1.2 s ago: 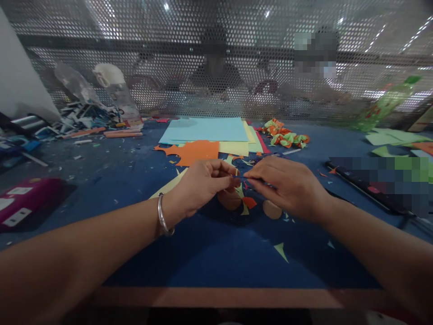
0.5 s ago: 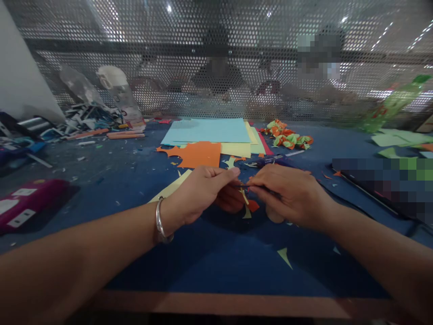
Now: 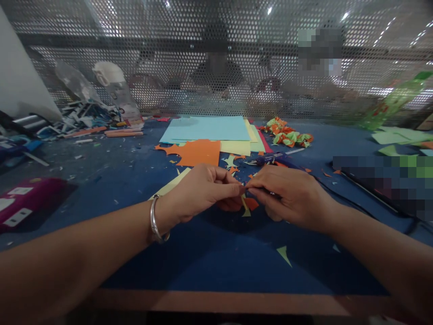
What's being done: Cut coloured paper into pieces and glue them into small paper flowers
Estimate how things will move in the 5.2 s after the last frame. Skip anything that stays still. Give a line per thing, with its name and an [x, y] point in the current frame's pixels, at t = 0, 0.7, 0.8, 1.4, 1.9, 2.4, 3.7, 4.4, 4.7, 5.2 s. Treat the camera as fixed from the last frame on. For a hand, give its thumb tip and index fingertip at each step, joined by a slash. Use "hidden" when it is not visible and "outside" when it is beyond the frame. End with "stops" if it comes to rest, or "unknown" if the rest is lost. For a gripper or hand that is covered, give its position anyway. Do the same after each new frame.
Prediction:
left hand: [252, 190]/[242, 197] [243, 189]/[240, 195] [242, 191]/[241, 197] [246, 195]/[241, 197] [245, 194]/[242, 191] [248, 180]/[248, 176] [250, 192]/[249, 175] [251, 190]/[247, 171] [250, 193]/[247, 172] [248, 195]/[241, 192]
right hand: [254, 193]/[248, 195] [254, 191]/[252, 196] [254, 192]/[255, 199] [254, 195]/[255, 199] [254, 192]/[255, 196] [258, 190]/[256, 194] [257, 191]/[257, 197] [260, 191]/[241, 183] [261, 192]/[242, 185] [264, 192]/[242, 187]

